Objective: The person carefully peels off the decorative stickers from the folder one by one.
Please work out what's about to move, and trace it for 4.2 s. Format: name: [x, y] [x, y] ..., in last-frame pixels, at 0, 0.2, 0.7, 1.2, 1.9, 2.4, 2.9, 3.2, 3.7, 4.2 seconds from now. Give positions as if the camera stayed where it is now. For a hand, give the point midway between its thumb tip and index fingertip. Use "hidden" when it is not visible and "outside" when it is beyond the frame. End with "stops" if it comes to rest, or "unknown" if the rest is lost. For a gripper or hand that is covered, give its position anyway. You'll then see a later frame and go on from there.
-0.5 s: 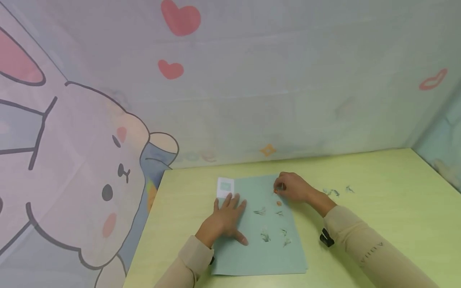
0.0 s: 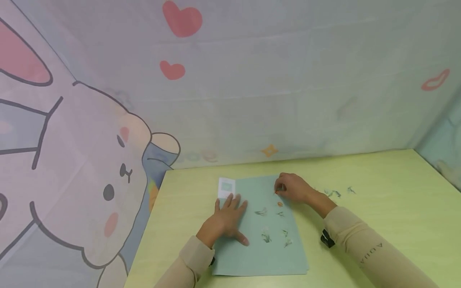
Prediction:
red flower sticker: [276, 193] [276, 192] [276, 193] [276, 192] [276, 192] [276, 190] [287, 190] [293, 189] [305, 188] [331, 190]
right hand: [272, 190] [271, 190] [271, 190] [272, 190] [270, 188] [272, 187] [281, 184] [287, 185] [299, 185] [324, 187]

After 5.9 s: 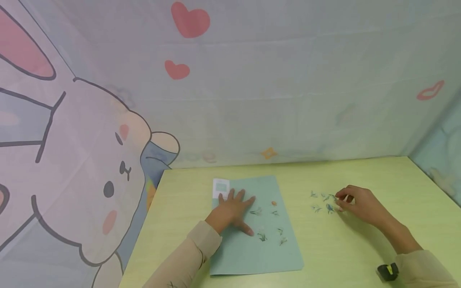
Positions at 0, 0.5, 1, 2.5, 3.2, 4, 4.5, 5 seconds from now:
right hand: [327, 197] [297, 192] [274, 197] [269, 200] [269, 199] [269, 198] [268, 195] [271, 194]

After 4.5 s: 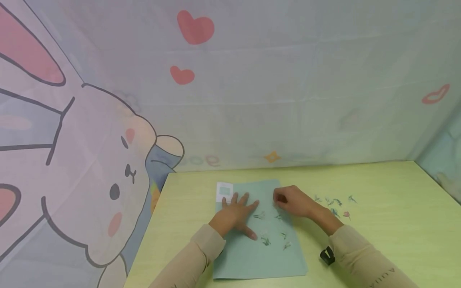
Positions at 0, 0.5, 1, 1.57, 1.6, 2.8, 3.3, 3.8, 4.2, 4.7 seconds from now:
orange flower sticker: [275, 203] [279, 202] [282, 202] [295, 200] [295, 200] [346, 198] [356, 207] [357, 212] [358, 213] hidden
right hand: [272, 199] [275, 198] [278, 198] [290, 196] [291, 196] [336, 194] [347, 202] [348, 207] [349, 206] [339, 199]

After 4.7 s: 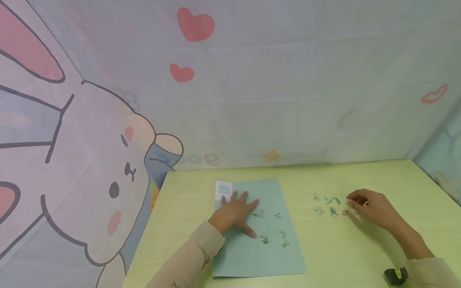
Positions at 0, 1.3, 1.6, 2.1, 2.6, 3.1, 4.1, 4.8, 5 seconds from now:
right hand: [338, 197] [286, 193] [276, 194] [262, 202] [260, 207] stops

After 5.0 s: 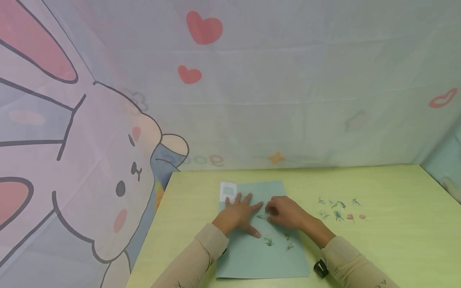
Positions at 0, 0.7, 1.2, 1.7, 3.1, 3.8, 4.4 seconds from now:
white flower sticker with long leaves: [263, 216] [262, 216] [263, 216] [263, 215] [299, 212] [321, 222] [326, 229]
right hand: [263, 210] [265, 206] [263, 208] [262, 208] [295, 203] [315, 212] [316, 219]

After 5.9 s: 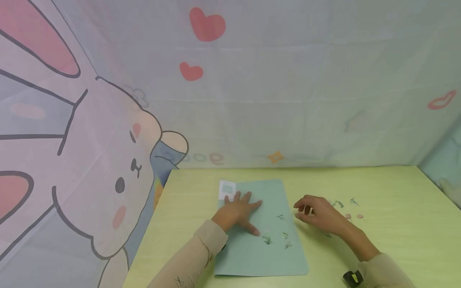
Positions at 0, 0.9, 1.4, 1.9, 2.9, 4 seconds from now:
small green sprig sticker: [280, 217] [280, 216] [280, 217] [281, 217] [282, 215] [314, 210]
right hand: [290, 208] [276, 213] [276, 213] [277, 213] [279, 211] [306, 204]

